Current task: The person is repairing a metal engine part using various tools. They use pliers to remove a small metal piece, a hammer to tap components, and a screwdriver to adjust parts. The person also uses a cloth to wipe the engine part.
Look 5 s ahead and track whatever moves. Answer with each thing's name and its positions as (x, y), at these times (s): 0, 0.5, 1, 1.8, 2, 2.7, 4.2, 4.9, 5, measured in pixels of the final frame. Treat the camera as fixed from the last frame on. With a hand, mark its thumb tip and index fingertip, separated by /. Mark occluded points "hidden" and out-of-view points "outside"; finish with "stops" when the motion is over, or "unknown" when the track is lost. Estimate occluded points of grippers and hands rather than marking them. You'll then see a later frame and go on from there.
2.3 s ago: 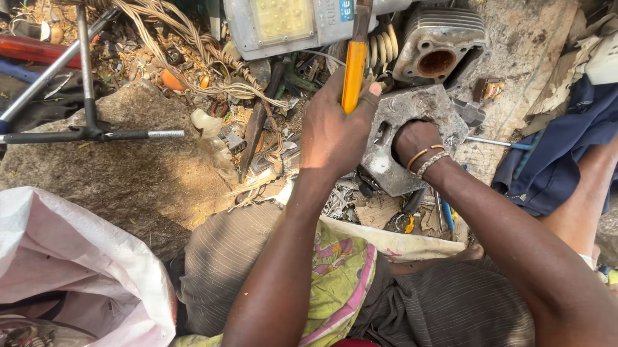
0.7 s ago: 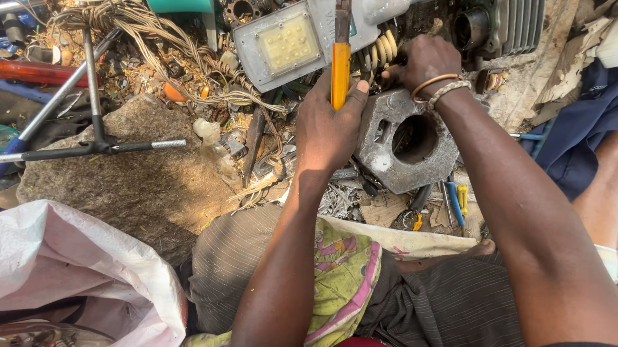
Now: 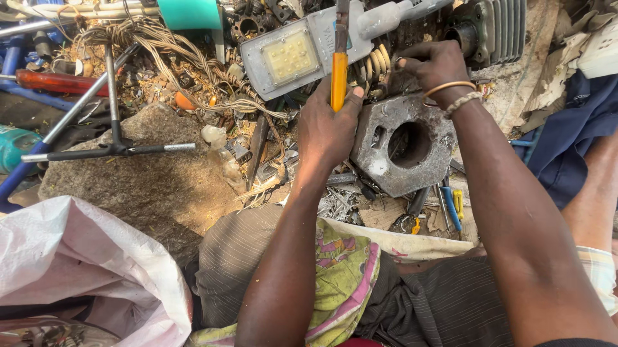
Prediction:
yellow-handled cutting pliers: (340, 60) (319, 58) (262, 57) (401, 109) (430, 174) (437, 225) (327, 98) (332, 109) (329, 118)
left hand: (359, 88)/(346, 88) (345, 79)/(336, 89) (302, 60)/(300, 66) (404, 136)/(389, 147) (426, 196)/(414, 190) (437, 253)/(424, 230) (330, 117)/(319, 108) (328, 124)/(316, 115) (322, 132)/(313, 121)
right hand: (400, 63)/(402, 53) (449, 101)/(421, 100) outside (476, 181)/(472, 169) (515, 190)/(525, 175) (534, 157)/(496, 153) (438, 228)/(428, 196) (425, 226)/(422, 201) (423, 217)/(420, 195)

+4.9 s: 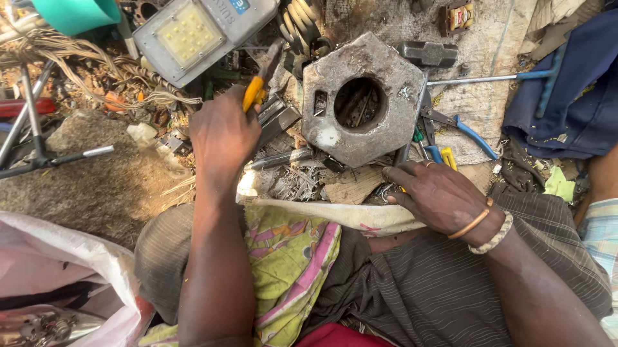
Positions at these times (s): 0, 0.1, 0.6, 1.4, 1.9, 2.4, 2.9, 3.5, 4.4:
yellow-handled cutting pliers: (255, 90) (258, 99) (265, 89) (262, 114) (247, 107) (251, 115) stops
grey LED street lamp: (222, 13) (222, 13) (222, 13) (222, 13) outside outside (199, 9) stops
coiled immersion heater rod: (300, 22) (300, 22) (300, 22) (303, 15) (317, 7) (350, 52) (434, 147) (375, 121) (344, 191)
left hand: (256, 106)/(245, 98) (255, 116)/(246, 105) (252, 105)/(252, 97) (263, 104)/(255, 101) (255, 78)/(245, 75) (247, 57)/(231, 28) (303, 71)/(296, 36) (306, 171)/(291, 145) (293, 272)/(310, 205)
right hand: (390, 200)/(388, 172) (387, 191)/(387, 166) (354, 72)/(360, 65) (294, 46)/outside (311, 26)/outside (355, 72)/(359, 55) (435, 155)/(463, 122) (385, 130)/(398, 110) outside/(306, 255)

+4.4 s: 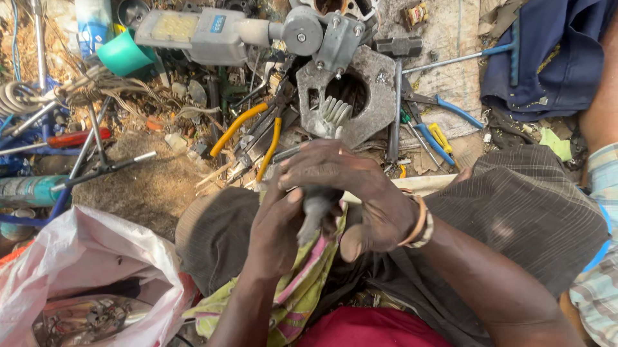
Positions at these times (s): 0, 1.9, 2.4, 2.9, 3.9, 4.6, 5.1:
coiled immersion heater rod: (328, 125) (425, 111) hidden hidden hidden hidden hidden
black brake lever assembly: hidden hidden hidden hidden (281, 53) (304, 75) (351, 88)
left hand: (301, 203)/(311, 159) (378, 139)/(382, 122) unknown
right hand: (327, 221)/(305, 173) (504, 45)/(491, 68) unknown

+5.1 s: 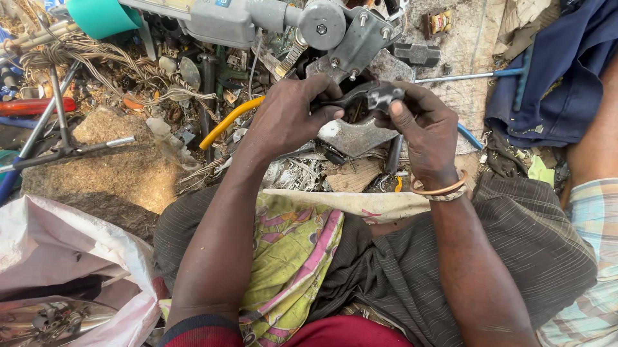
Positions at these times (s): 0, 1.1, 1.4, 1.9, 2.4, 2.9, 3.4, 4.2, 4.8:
black brake lever assembly: (367, 96) (271, 79) (273, 69) (290, 88) (287, 81) (293, 107) (295, 105) (323, 111) (332, 111)
blue T-handle socket wrench: (475, 76) (475, 76) (481, 74) (478, 81) (551, 116) (437, 213) (419, 203) (423, 173) (401, 140)
left hand: (341, 113)/(333, 98) (266, 39)/(289, 47) (252, 35)/(290, 55) (288, 48)/(302, 64) (280, 36)/(295, 56) (275, 43)/(298, 73) (293, 55)/(312, 78) (330, 72)/(334, 102) (335, 70)/(342, 101)
right hand: (396, 105)/(395, 86) (507, 59)/(503, 56) (515, 66)/(529, 62) (516, 79)/(534, 66) outside (581, 252)/(582, 252) (570, 239)/(565, 213) outside outside

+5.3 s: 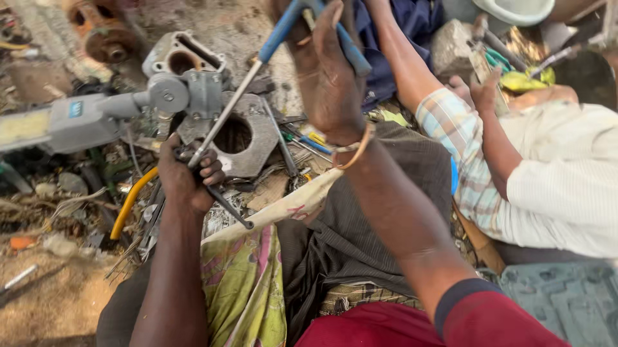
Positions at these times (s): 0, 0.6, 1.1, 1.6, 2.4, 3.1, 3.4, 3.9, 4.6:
black brake lever assembly: (196, 166) (195, 168) (196, 173) (201, 174) (201, 177) (208, 159) (206, 160) (219, 152) (230, 161)
blue T-handle socket wrench: (237, 96) (282, 86) (296, 100) (291, 96) (279, 91) (287, 93) (314, 84) (290, 105) (290, 105)
left hand: (174, 134)/(195, 148) (176, 138)/(198, 154) (181, 140)/(197, 161) (182, 140)/(201, 161) (175, 138)/(195, 155) (180, 129)/(206, 150) (181, 127)/(209, 144) (195, 123)/(232, 137) (215, 128)/(238, 140)
right hand: (341, 12)/outside (320, 50)/(309, 22) (319, 64)/(298, 47) (298, 47)/(286, 29) (305, 68)/(309, 53) (340, 56)/(327, 60) (362, 56)/(351, 57) (268, 127)/(267, 128) (239, 153)/(232, 154)

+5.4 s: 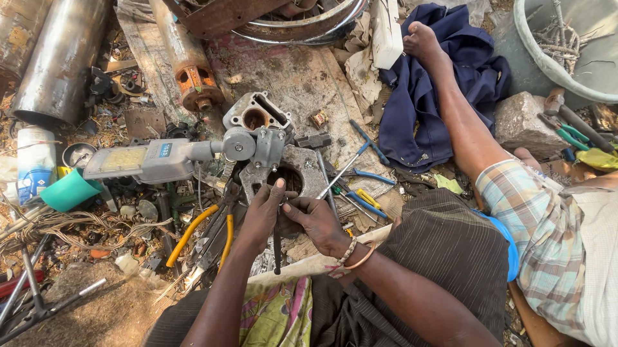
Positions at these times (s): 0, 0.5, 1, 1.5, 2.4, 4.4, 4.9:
right hand: (287, 207)/(280, 209) (286, 207)/(278, 205) (289, 205)/(280, 199) (287, 207)/(281, 209) (296, 196)/(291, 196) (430, 272)/(430, 244) (427, 248)/(425, 227)

